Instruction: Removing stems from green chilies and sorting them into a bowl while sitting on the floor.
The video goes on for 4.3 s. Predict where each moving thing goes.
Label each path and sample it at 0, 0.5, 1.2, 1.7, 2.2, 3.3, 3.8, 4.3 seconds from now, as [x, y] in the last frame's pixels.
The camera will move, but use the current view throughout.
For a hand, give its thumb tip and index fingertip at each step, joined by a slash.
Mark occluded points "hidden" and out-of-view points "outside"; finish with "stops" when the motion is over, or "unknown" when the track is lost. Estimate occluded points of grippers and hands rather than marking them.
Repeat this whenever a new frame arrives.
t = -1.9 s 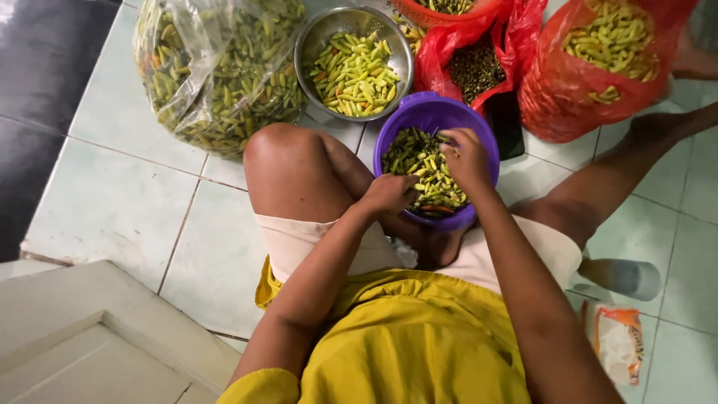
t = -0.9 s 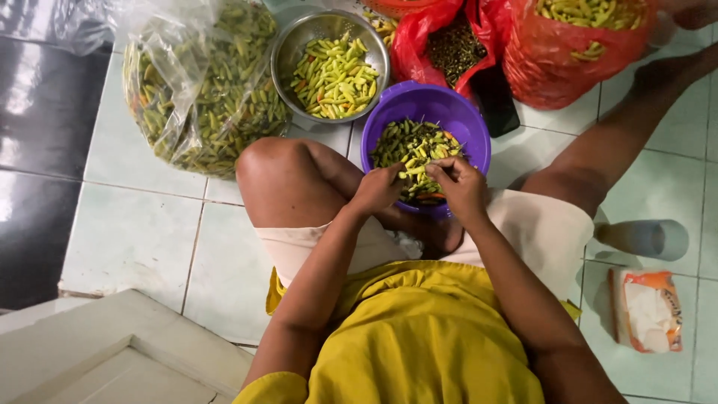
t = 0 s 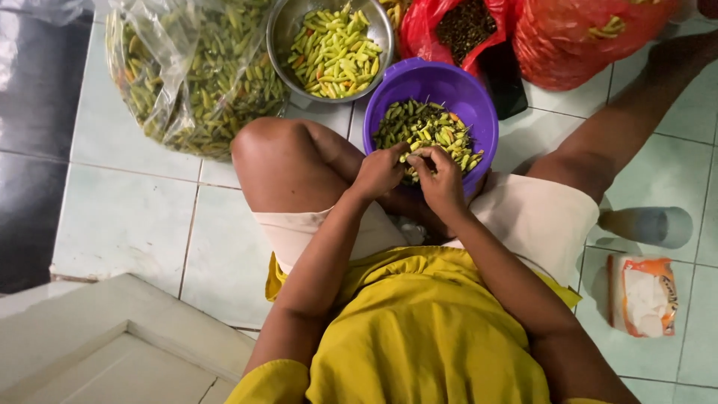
small bunch of green chilies: hidden hidden hidden hidden hidden hidden [413, 159] [398, 91]
right hand: [413, 154]/[412, 157] [411, 120]/[402, 117] [435, 141]/[430, 124] [417, 158]/[415, 158] [407, 165]/[407, 164] [434, 145]/[440, 115] [405, 169]/[406, 153] [415, 99]/[413, 77]

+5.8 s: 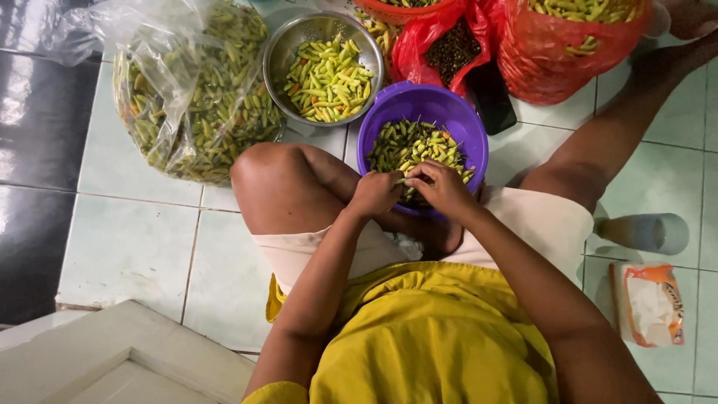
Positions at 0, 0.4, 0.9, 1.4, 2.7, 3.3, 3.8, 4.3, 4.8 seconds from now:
right hand: [408, 181]/[407, 178] [428, 164]/[424, 161] [406, 157]/[406, 155] [421, 182]/[421, 174] [442, 148]/[435, 131] [431, 154]/[428, 151] [420, 176]/[421, 172] [417, 172]/[420, 173] [404, 179]/[407, 178]

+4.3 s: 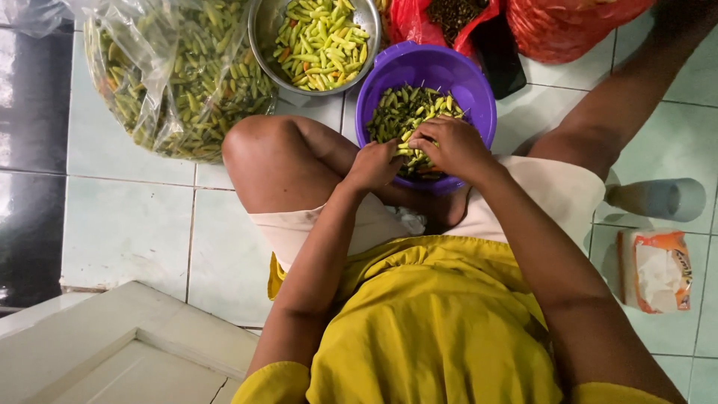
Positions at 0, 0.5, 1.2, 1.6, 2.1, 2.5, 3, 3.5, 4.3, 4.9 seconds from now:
right hand: [414, 143]/[418, 144] [400, 151]/[404, 149] [423, 100]/[412, 95] [403, 102]/[404, 93] [421, 125]/[421, 116] [417, 151]/[415, 149] [408, 150]/[412, 154] [415, 158]/[417, 158] [397, 157]/[400, 144] [404, 38]/[398, 11]

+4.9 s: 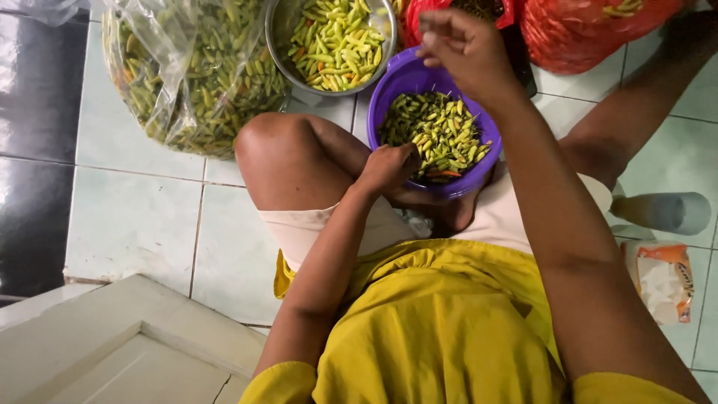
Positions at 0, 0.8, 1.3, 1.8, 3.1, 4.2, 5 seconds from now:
small green chili: hidden hidden hidden [412, 152] [411, 155] [416, 159] [419, 85]
right hand: [427, 43]/[422, 17] [457, 129]/[454, 121] [454, 137]/[453, 131] [417, 151]/[423, 145] [420, 153]/[422, 151] [432, 164]/[426, 157] [436, 97]/[440, 64]

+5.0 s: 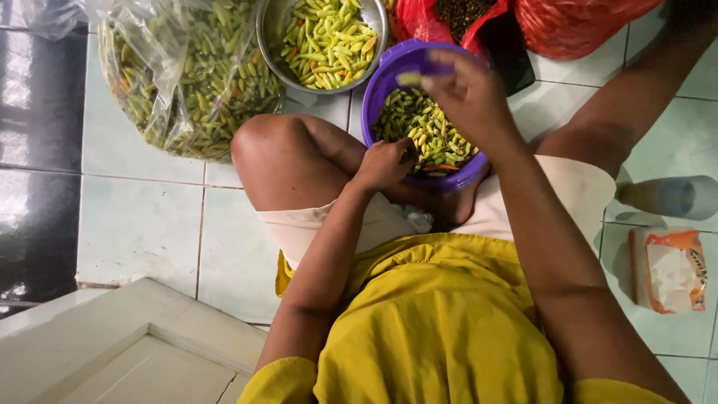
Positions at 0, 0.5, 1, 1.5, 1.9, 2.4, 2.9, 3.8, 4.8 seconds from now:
right hand: [426, 90]/[428, 56] [481, 152]/[463, 150] [423, 125]/[416, 116] [441, 101]/[440, 87] [433, 113]/[434, 96] [411, 144]/[414, 139] [413, 154]/[413, 153] [456, 120]/[461, 112] [412, 141]/[412, 139]

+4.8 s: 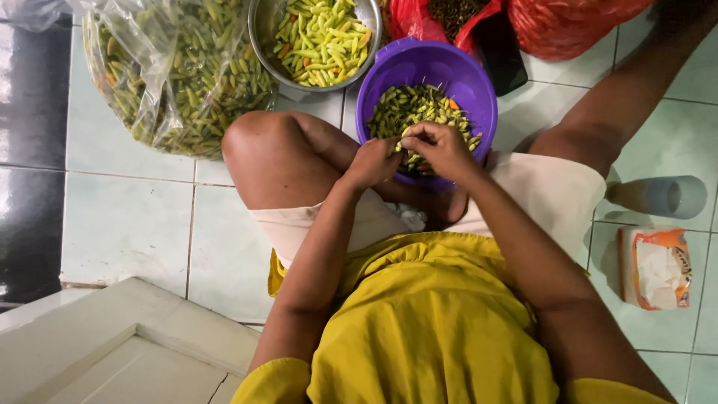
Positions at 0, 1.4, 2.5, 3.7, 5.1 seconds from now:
right hand: [404, 142]/[404, 139] [407, 145]/[408, 138] [420, 128]/[418, 125] [412, 135]/[412, 135] [411, 141]/[412, 140]

